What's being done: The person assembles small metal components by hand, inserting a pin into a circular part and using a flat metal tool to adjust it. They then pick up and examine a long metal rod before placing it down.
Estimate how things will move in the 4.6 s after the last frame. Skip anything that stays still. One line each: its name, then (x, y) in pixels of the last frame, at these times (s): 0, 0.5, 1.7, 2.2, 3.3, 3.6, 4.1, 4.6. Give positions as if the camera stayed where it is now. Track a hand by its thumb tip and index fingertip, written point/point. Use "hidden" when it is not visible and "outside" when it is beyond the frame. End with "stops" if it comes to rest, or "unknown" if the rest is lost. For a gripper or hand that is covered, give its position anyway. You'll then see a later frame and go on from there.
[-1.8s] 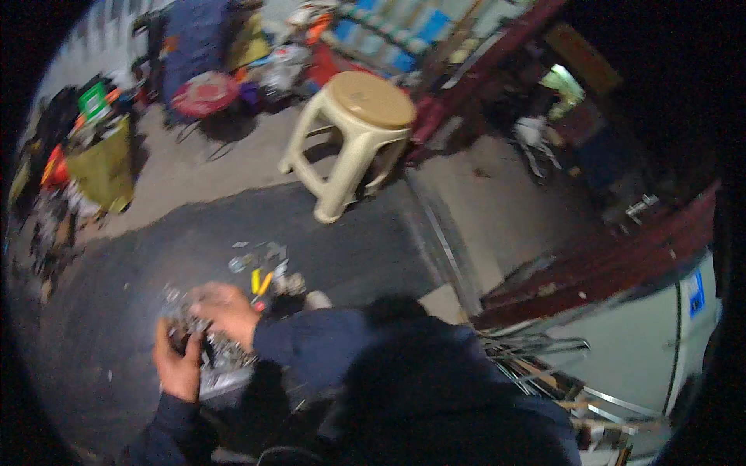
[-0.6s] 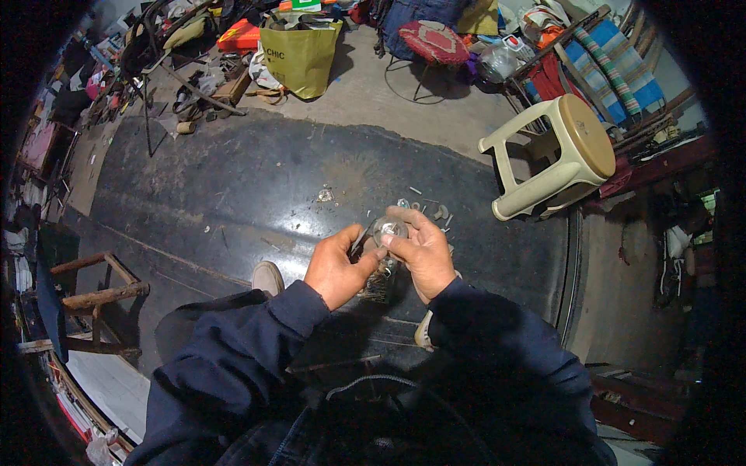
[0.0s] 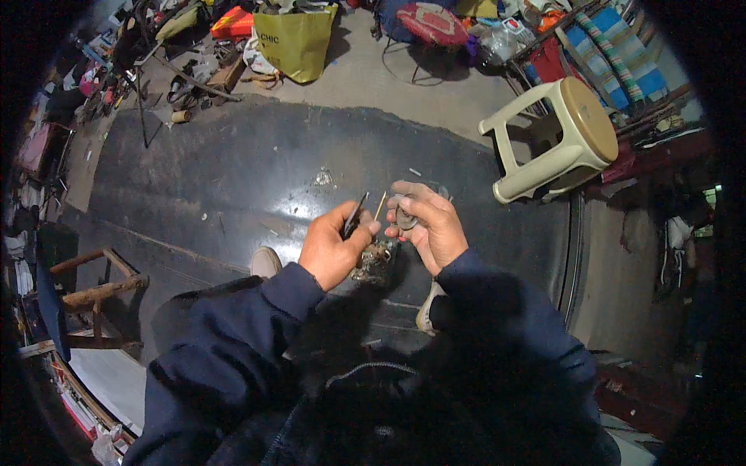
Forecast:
flat metal file tool: (354, 217) (354, 216) (353, 221) (348, 214) (225, 172) (195, 156) (174, 136) (159, 137)
round metal disc with center hole: (406, 216) (395, 229) (398, 244) (394, 241) (401, 256) (392, 255) hidden hidden
thin brass pin: (380, 206) (379, 219) (392, 225) (394, 224) hidden hidden hidden hidden
left hand: (373, 225)/(366, 229) (375, 229)/(367, 231) (372, 230)/(368, 224) (368, 222)/(359, 218) (199, 124)/(250, 106) (163, 107)/(211, 79) (151, 106)/(191, 63) (131, 118)/(175, 71)
right hand: (406, 200)/(395, 188) (389, 203)/(378, 208) (403, 207)/(381, 214) (399, 201)/(383, 207) (395, 241)/(390, 227) (390, 255)/(385, 245) (396, 260)/(389, 246) (397, 274)/(392, 269)

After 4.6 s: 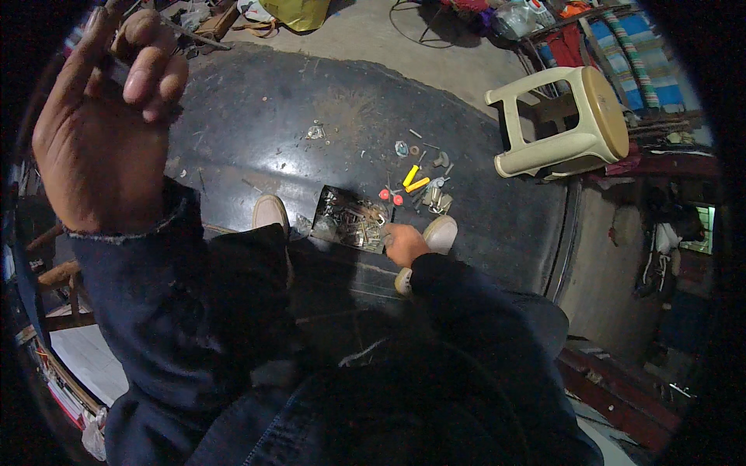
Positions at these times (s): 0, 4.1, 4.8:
left hand: (87, 52)/outside (89, 82)/(125, 50) (61, 135)/(86, 95)
right hand: (390, 240)/(385, 235) (350, 135)/(334, 135) (363, 197)/(368, 196)

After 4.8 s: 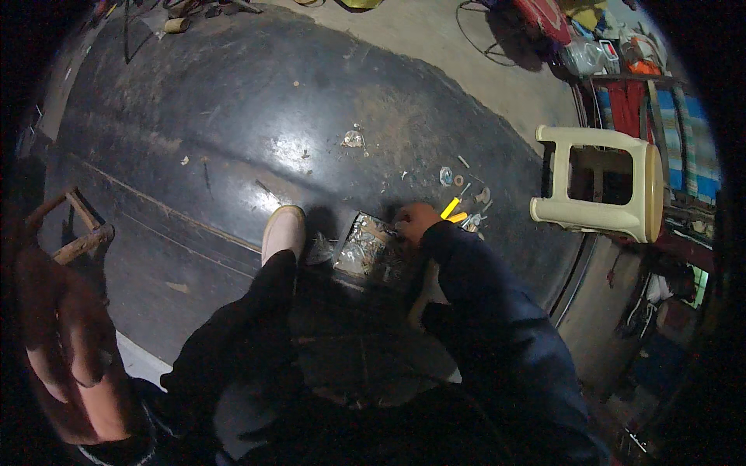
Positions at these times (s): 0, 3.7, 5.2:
right hand: (395, 223)/(399, 221) (372, 154)/(379, 152) (382, 141)/(385, 142)

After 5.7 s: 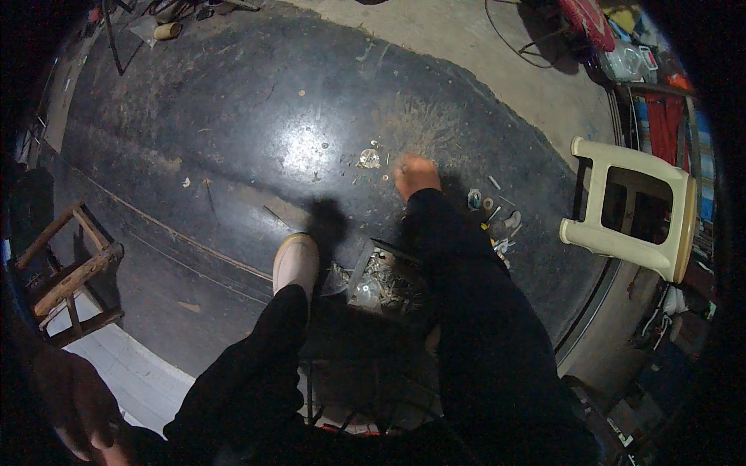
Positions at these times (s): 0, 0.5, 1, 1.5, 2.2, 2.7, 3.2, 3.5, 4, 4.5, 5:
flat metal file tool: hidden hidden hidden (311, 212) (307, 238) stops
right hand: (397, 167)/(404, 167) (393, 173)/(404, 168) (398, 261)/(404, 260) (406, 178)/(408, 176) (391, 169)/(398, 167) (403, 216)/(407, 213) (390, 174)/(396, 168) (393, 155)/(399, 154) (385, 169)/(391, 168) (394, 204)/(398, 198) (381, 163)/(391, 159)

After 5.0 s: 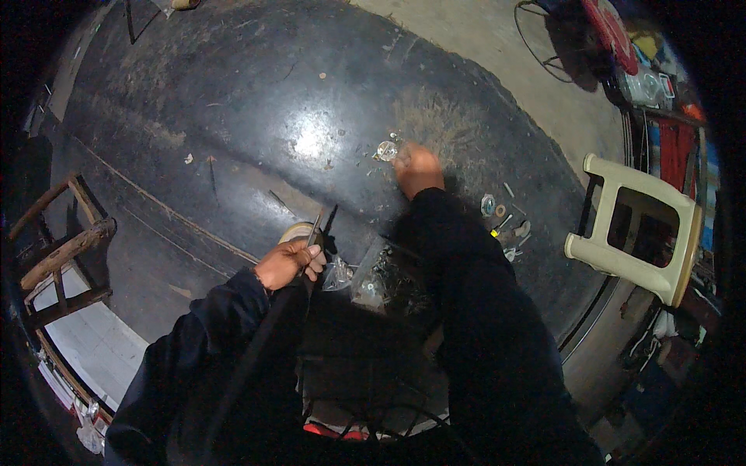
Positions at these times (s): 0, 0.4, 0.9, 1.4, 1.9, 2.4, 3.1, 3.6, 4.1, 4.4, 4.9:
right hand: (397, 157)/(407, 155) (393, 152)/(400, 146) (392, 157)/(398, 153) (404, 190)/(407, 186) (405, 185)/(411, 178) (404, 153)/(412, 151) (413, 151)/(418, 151) (412, 150)/(418, 142) (406, 151)/(414, 148) (411, 188)/(413, 180) (402, 221)/(407, 220)

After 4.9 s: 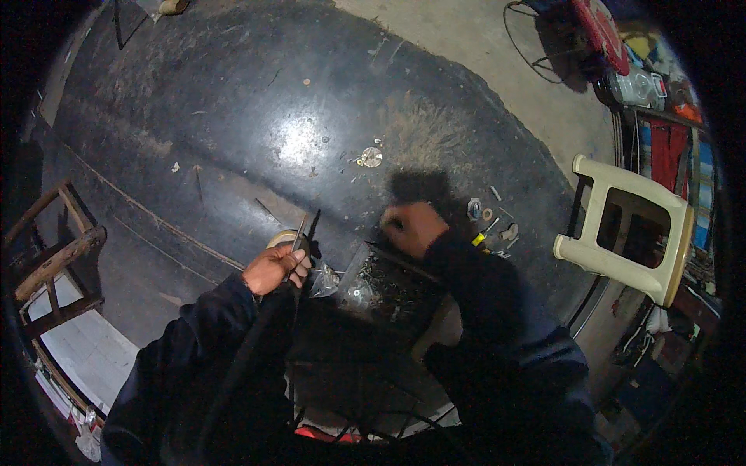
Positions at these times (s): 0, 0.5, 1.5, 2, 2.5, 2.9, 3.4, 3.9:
right hand: (388, 227)/(393, 225) (379, 141)/(385, 138) (382, 144)/(390, 145) (372, 145)/(385, 145) (385, 271)/(385, 261) (387, 161)/(393, 157) (386, 153)/(393, 151) (368, 161)/(373, 157)

